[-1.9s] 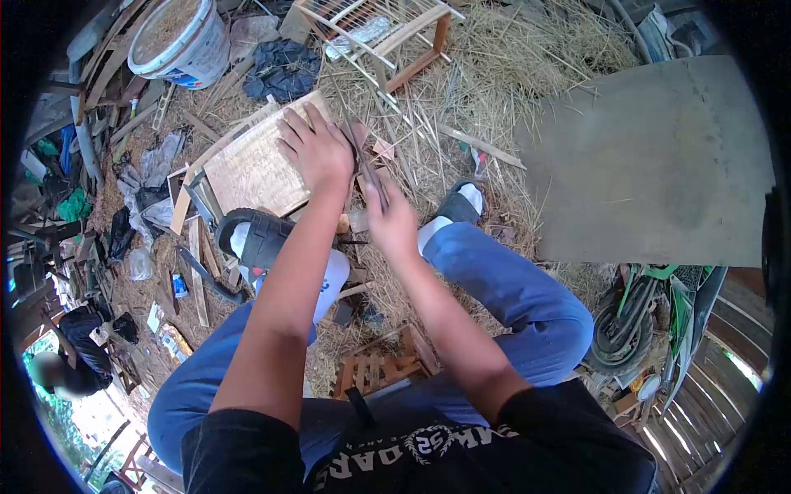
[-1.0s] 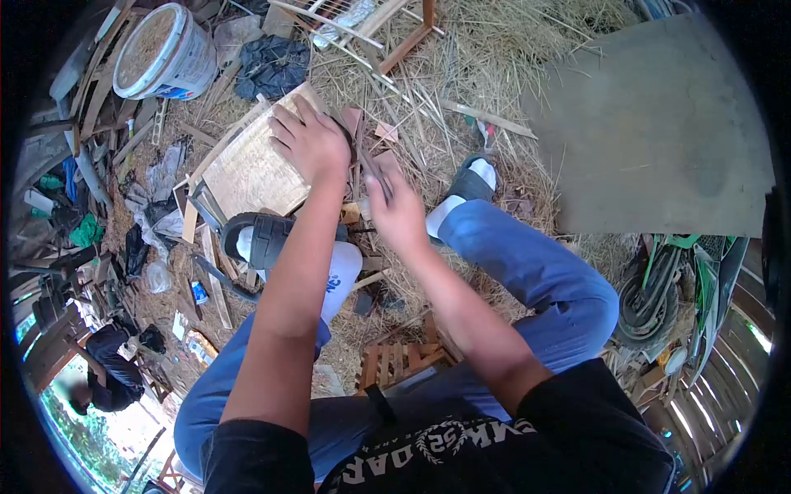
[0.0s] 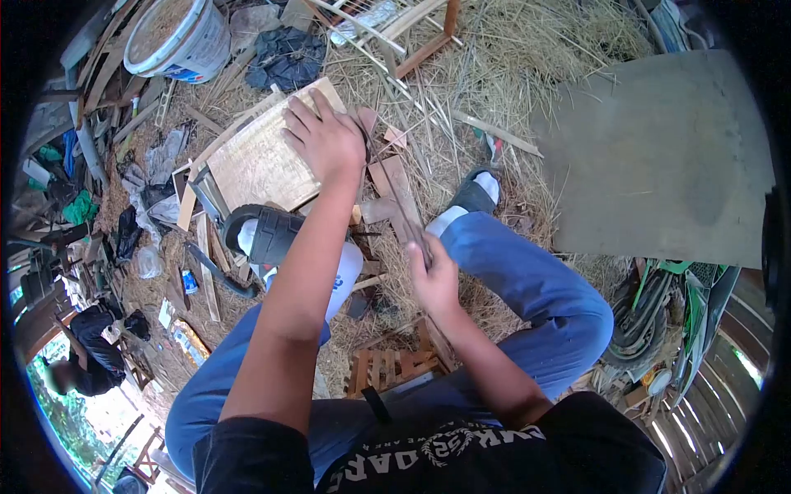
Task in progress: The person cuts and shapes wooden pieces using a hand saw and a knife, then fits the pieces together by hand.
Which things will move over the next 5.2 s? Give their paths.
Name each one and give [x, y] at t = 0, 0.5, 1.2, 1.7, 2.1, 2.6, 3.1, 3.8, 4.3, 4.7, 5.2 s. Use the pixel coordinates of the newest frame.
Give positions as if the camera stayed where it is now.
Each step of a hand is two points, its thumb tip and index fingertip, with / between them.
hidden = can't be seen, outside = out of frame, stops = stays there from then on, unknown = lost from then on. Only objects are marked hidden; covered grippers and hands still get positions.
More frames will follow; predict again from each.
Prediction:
hand saw with brown handle: [398, 204] [389, 144] [384, 171] [389, 183] [389, 176] [397, 208] [394, 185] [396, 212] [396, 207] [405, 213] [414, 205]
thin reddish-brown wooden piece: [365, 122] [384, 138] [373, 130] [374, 127] [373, 126] [373, 128] [376, 126] [374, 126] [369, 122] [370, 123] [372, 139]
left hand: [336, 112]/[312, 90] [353, 120]/[329, 92] [343, 114]/[313, 96] [346, 113]/[322, 89] [347, 114]/[323, 91] [348, 112]/[324, 89] [348, 114]/[325, 89] [350, 114]/[329, 89] [345, 112]/[328, 88] [343, 111]/[326, 88] [339, 128]/[316, 106]
right hand: [407, 232]/[413, 215] [385, 200]/[388, 192] [393, 201]/[399, 190] [396, 213]/[403, 199] [394, 211]/[400, 197] [399, 230]/[403, 212] [397, 217]/[403, 202] [402, 243]/[406, 226] [404, 246]/[409, 231] [419, 262]/[423, 247] [427, 256]/[433, 239]

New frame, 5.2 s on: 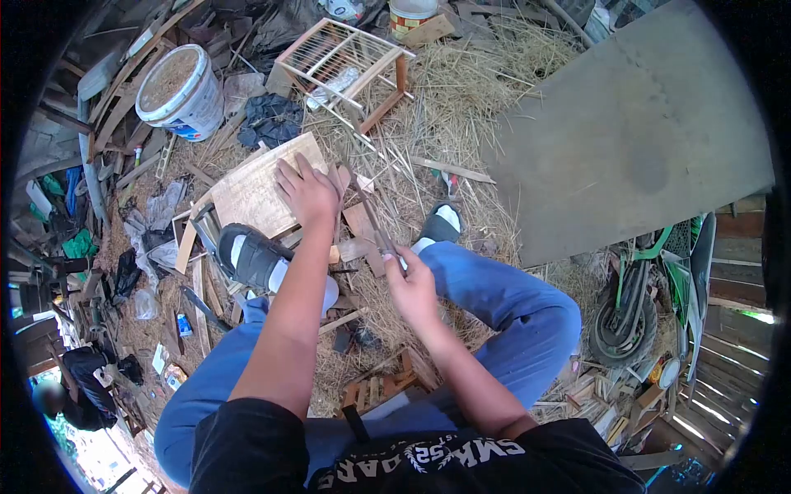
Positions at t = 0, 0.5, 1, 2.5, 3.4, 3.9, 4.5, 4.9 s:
hand saw with brown handle: [372, 219] [359, 225] [359, 227] [351, 194] [344, 184] [344, 191] [340, 170] [350, 196]
right hand: [386, 258]/[393, 248] [371, 267]/[376, 253] [368, 271]/[375, 254] [360, 217]/[365, 202] stops

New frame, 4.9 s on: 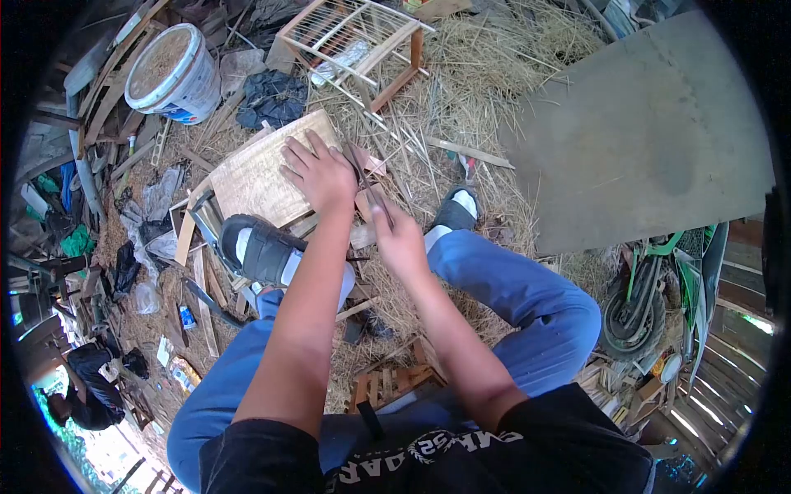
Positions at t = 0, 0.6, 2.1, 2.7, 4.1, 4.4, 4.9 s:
hand saw with brown handle: [367, 185] [379, 206] [362, 172] [379, 196] [170, 383] [157, 391] [179, 378]
thin reddish-brown wooden piece: hidden [350, 155] [354, 157] [359, 209] [185, 406] [171, 413] [184, 385]
right hand: [377, 208]/[381, 194] [392, 234]/[396, 219] [371, 198]/[375, 189] [405, 246]/[402, 230] [209, 426]/[202, 401] [190, 434]/[185, 406] [202, 414]/[205, 397]

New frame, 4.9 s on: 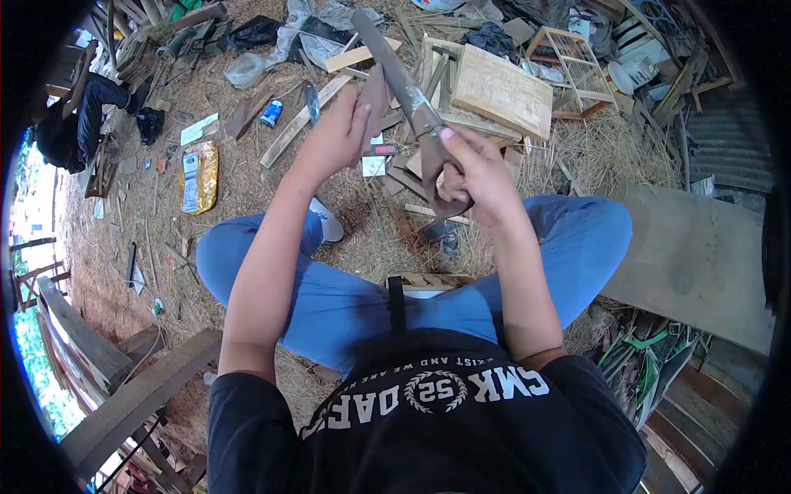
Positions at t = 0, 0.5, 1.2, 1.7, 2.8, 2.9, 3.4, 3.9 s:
hand saw with brown handle: [407, 95] [513, 93] [525, 97] [495, 105] [484, 97] stops
thin reddish-brown wooden piece: [371, 109] [368, 105] [377, 113] [382, 97] [211, 105] [200, 116] [204, 119] [229, 93]
long knife with black handle: [311, 101] [311, 101] [311, 101] [311, 101] [311, 101] [311, 101] [311, 115] [351, 97]
left hand: [367, 107]/[360, 97] [366, 102]/[360, 100] [394, 94]/[382, 114] [390, 100]/[379, 101] [206, 94]/[201, 91] [192, 108]/[189, 104] [179, 127]/[196, 107] [206, 94]/[229, 77]
right hand: [443, 130]/[428, 130] [536, 131]/[518, 122] [543, 143]/[530, 134] [508, 136]/[501, 129] [369, 153]/[371, 136] [348, 162]/[348, 149] [319, 164]/[318, 157] [373, 119]/[372, 86]

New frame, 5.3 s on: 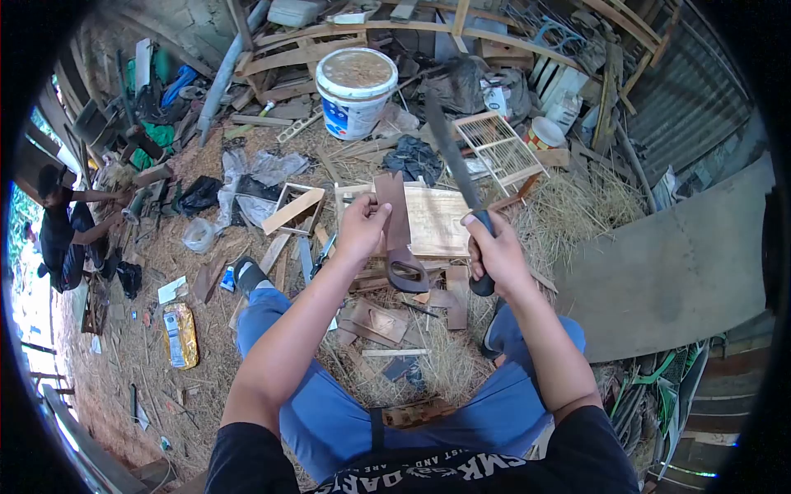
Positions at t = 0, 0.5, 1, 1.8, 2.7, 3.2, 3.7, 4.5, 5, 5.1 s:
thin reddish-brown wooden piece: [392, 210] [433, 197] [440, 176] [421, 179] [478, 229] stops
long knife with black handle: [457, 170] [480, 170] [491, 161] [501, 157] [542, 188] [507, 231] [521, 206] [510, 222] [524, 230] [509, 245]
left hand: [390, 206]/[388, 205] [432, 202]/[428, 197] [430, 191]/[434, 188] [417, 184]/[418, 177] [476, 241]/[474, 213] [466, 219]/[456, 197] [466, 219]/[457, 198] [474, 224]/[467, 210] [471, 225]/[466, 209] [470, 225]/[463, 204]
right hand: [467, 218]/[468, 226] [486, 218]/[483, 227] [493, 204]/[489, 214] [499, 200]/[494, 211] [536, 221]/[531, 230] [502, 265]/[499, 277] [504, 250]/[502, 256] [498, 259]/[495, 269] [518, 259]/[512, 270] [504, 273]/[498, 285]

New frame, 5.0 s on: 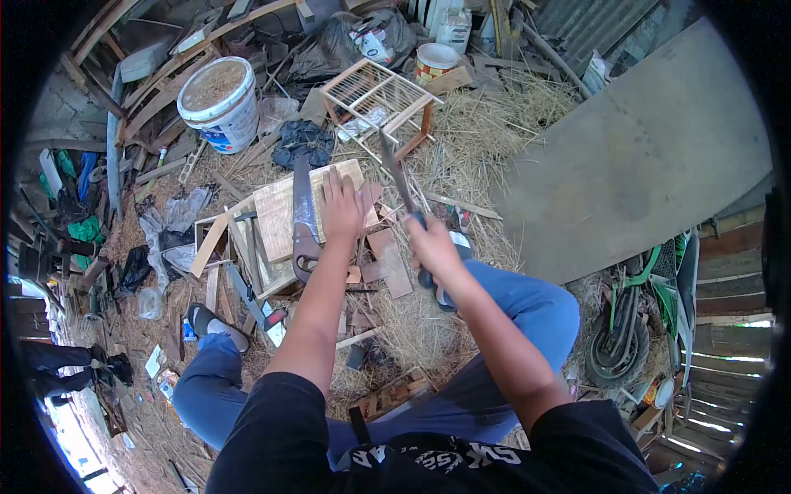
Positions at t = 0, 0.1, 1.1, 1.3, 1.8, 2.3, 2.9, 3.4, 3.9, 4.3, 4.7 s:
hand saw with brown handle: [304, 219] [304, 219] [304, 219] [304, 219] [304, 219] [312, 220] [329, 189] stops
thin reddish-brown wooden piece: [368, 196] [369, 196] [368, 194] [369, 192] [364, 198] [357, 210] [341, 219] [343, 206] stops
long knife with black handle: [399, 182] [393, 203] [382, 225] [385, 221] [380, 221] [384, 226] [372, 205] [371, 204] [367, 211] [387, 170] [373, 214]
left hand: [359, 192]/[348, 178] [358, 193]/[343, 174] [356, 190]/[341, 173] [357, 190]/[346, 176] [360, 216]/[350, 195] [352, 224]/[354, 200] [331, 221]/[322, 211] [342, 209]/[333, 200] [346, 212]/[337, 206] [340, 209]/[331, 202] [340, 208]/[331, 198]
right hand: [407, 215]/[409, 229] [402, 234]/[403, 248] [383, 257]/[391, 266] [385, 255]/[392, 267] [384, 257]/[389, 269] [386, 252]/[389, 270] [382, 246]/[386, 261] [381, 243]/[386, 255] [380, 246]/[381, 262] [386, 229]/[388, 236] [385, 237]/[387, 260]

